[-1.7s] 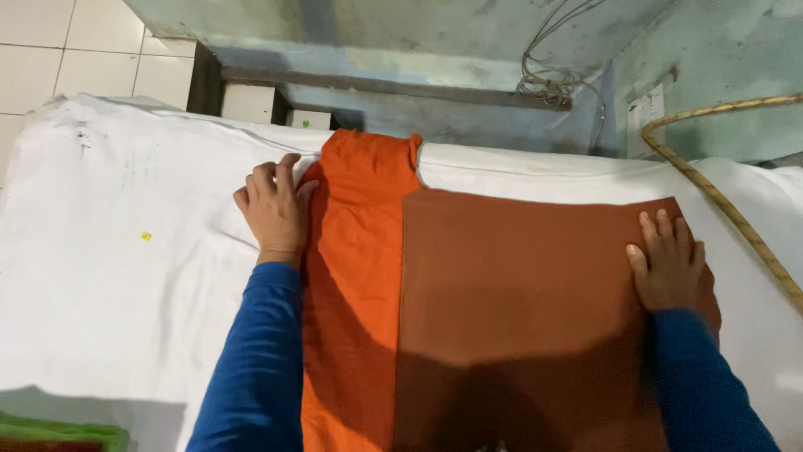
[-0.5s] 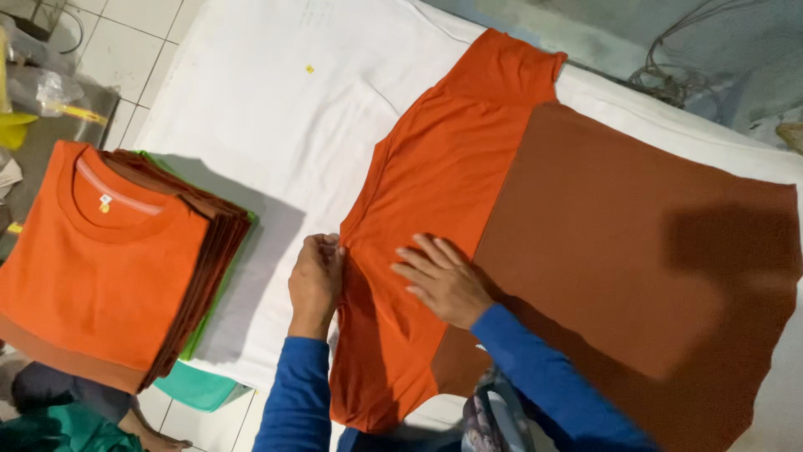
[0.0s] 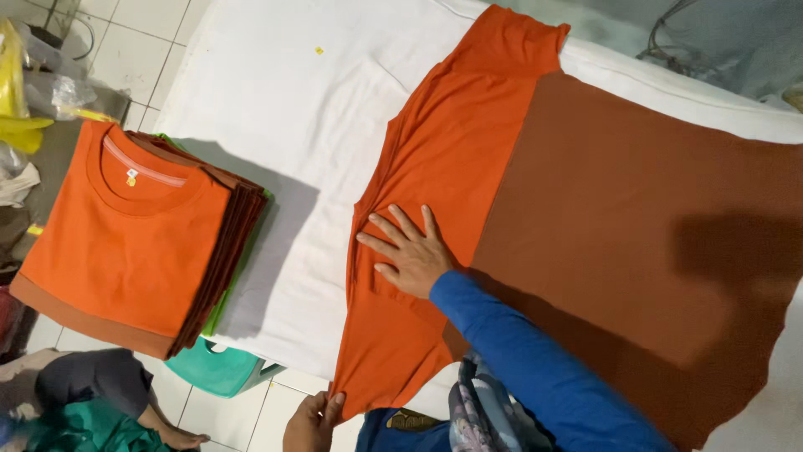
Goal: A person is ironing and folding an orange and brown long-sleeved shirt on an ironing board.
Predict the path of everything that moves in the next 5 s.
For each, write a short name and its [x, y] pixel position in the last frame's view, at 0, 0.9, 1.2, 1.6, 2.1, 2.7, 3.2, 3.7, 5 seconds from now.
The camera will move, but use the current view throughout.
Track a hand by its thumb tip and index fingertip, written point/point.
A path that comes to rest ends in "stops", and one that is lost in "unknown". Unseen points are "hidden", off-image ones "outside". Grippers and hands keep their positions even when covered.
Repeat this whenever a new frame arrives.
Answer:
orange and brown long-sleeved shirt: [552, 239] [542, 218] [548, 203] [535, 205] [528, 208] [534, 224] [541, 208] [543, 205] [572, 211]
left hand: [341, 401]/[334, 419] [449, 303]/[425, 277] [543, 379]/[545, 368] [529, 396]/[522, 374] [522, 395]/[514, 384] [581, 441]/[630, 421] [589, 416]/[636, 418] [568, 313]/[574, 310] [641, 393]/[672, 350]
right hand: [377, 273]/[360, 240] [794, 417]/outside outside [691, 440]/outside outside outside [762, 355]/[768, 351] [786, 264]/outside [700, 348]/[745, 334]

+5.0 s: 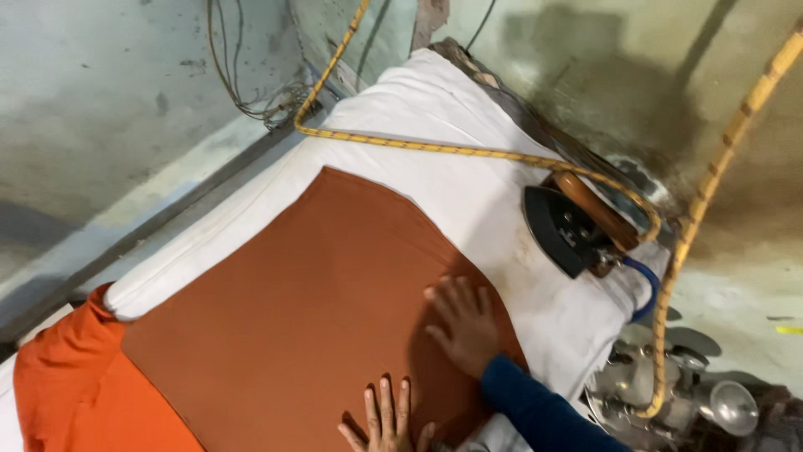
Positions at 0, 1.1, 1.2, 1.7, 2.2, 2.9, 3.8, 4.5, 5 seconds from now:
orange and brown long-sleeved shirt: [276, 358] [275, 355] [275, 355] [275, 355] [275, 355] [299, 349] [277, 406] [273, 399] [260, 409]
black iron with wooden handle: [568, 227] [564, 229] [557, 226] [385, 293] [343, 168] [147, 369] [223, 381] [379, 312] outside
left hand: [435, 425]/[403, 387] outside/[393, 385] outside/[393, 389] [317, 349]/[279, 327] [269, 315]/[207, 295] [71, 438]/[42, 449] outside outside outside
right hand: [428, 334]/[430, 295] [578, 233]/[582, 210] [570, 236]/[571, 217] [402, 298]/[397, 282] [350, 163]/[352, 151] [133, 364]/[152, 357] [226, 383]/[237, 371] [395, 311]/[390, 290] outside

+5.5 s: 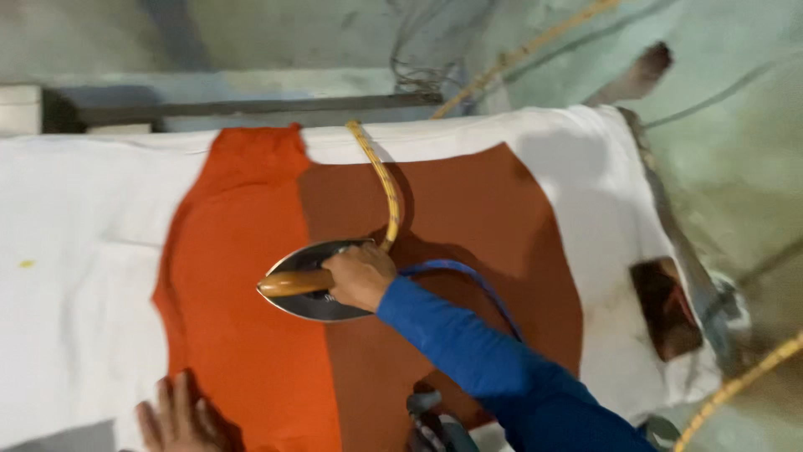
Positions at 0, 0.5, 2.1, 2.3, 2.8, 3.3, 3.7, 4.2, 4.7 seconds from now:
orange and brown long-sleeved shirt: [370, 308] [357, 302] [367, 335] [369, 312] [389, 300] stops
black iron with wooden handle: [320, 280] [572, 278] outside outside [428, 371] [608, 334] [552, 372] [477, 439] [526, 401]
left hand: [199, 405]/[179, 375] [181, 423]/[159, 441] outside outside unknown
right hand: [333, 295]/[331, 288] [582, 287]/[587, 286] [300, 435]/[301, 433] outside [432, 385]/[430, 364] [601, 334]/[602, 330] [547, 385]/[554, 377] outside/[484, 446] [519, 411]/[532, 409]

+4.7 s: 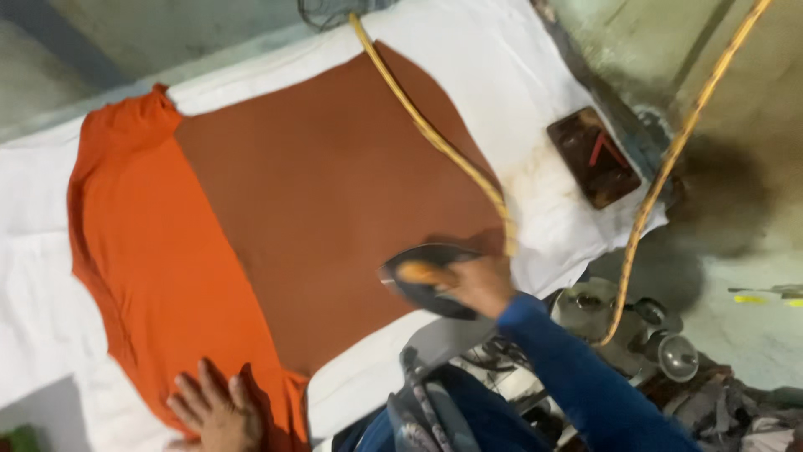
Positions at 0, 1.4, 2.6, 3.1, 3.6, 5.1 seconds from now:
orange and brown long-sleeved shirt: [282, 220] [282, 220] [282, 220] [319, 205] [281, 210] [252, 194]
black iron with wooden handle: [435, 280] [496, 114] [572, 151] stops
left hand: [243, 372]/[207, 369] [219, 137]/[201, 133] [282, 351]/[242, 346] outside outside [158, 374]/[136, 363]
right hand: [441, 294]/[456, 290] [502, 109]/[515, 111] [496, 242]/[490, 236] unknown

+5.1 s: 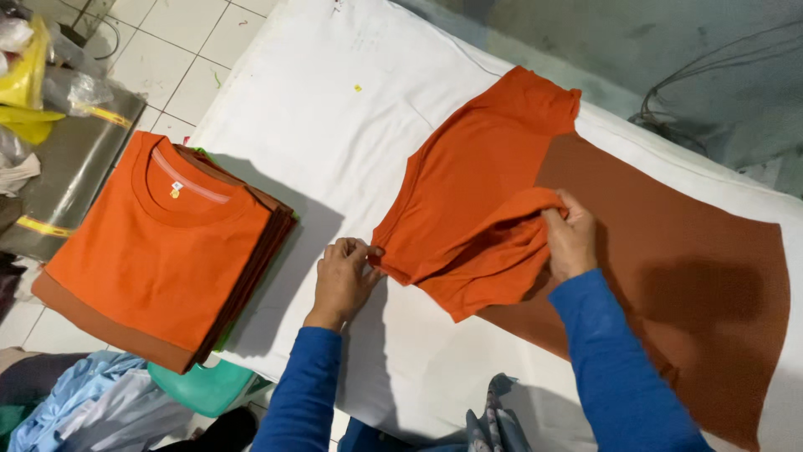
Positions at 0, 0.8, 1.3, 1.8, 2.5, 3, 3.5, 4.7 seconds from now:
orange and brown long-sleeved shirt: [571, 245] [584, 256] [552, 227] [548, 225] [579, 245] [579, 237] [590, 232] [611, 238]
left hand: [385, 282]/[381, 261] [408, 262]/[406, 230] [514, 278]/[554, 257] [540, 277]/[535, 263] [474, 281]/[467, 248] [454, 271]/[420, 225] [521, 297]/[488, 242] [523, 305]/[523, 284]
right hand: [544, 220]/[537, 202] [550, 217]/[569, 188] [773, 369]/[768, 351] [740, 358]/[749, 349] [706, 374]/[730, 371] [481, 284]/[484, 273] [541, 269]/[544, 260] [596, 290]/[593, 270]

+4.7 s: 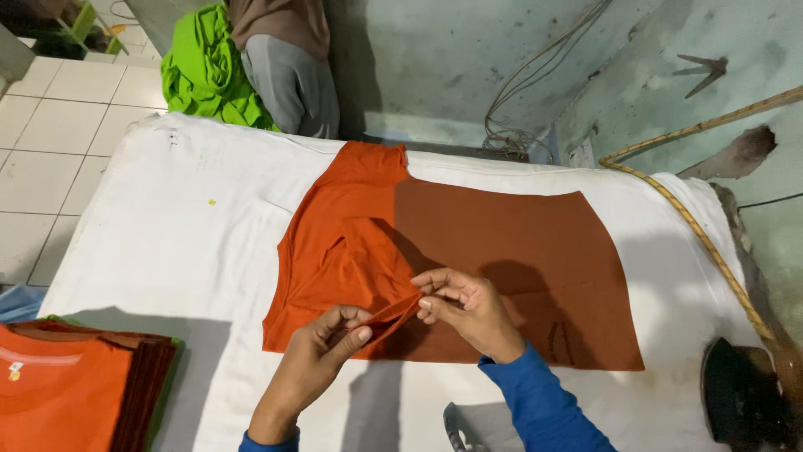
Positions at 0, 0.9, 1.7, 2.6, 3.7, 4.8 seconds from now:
orange and brown long-sleeved shirt: [445, 257] [438, 263] [431, 268] [442, 268] stops
left hand: [375, 346]/[374, 327] [390, 324]/[378, 304] [302, 336]/[288, 307] [304, 338]/[302, 333] [385, 325]/[357, 290] [471, 307]/[473, 283]
right hand: [423, 309]/[416, 293] [455, 286]/[453, 282] [529, 70]/[532, 62] [615, 260]/[618, 253] [414, 272]/[419, 271] [566, 323]/[579, 317]

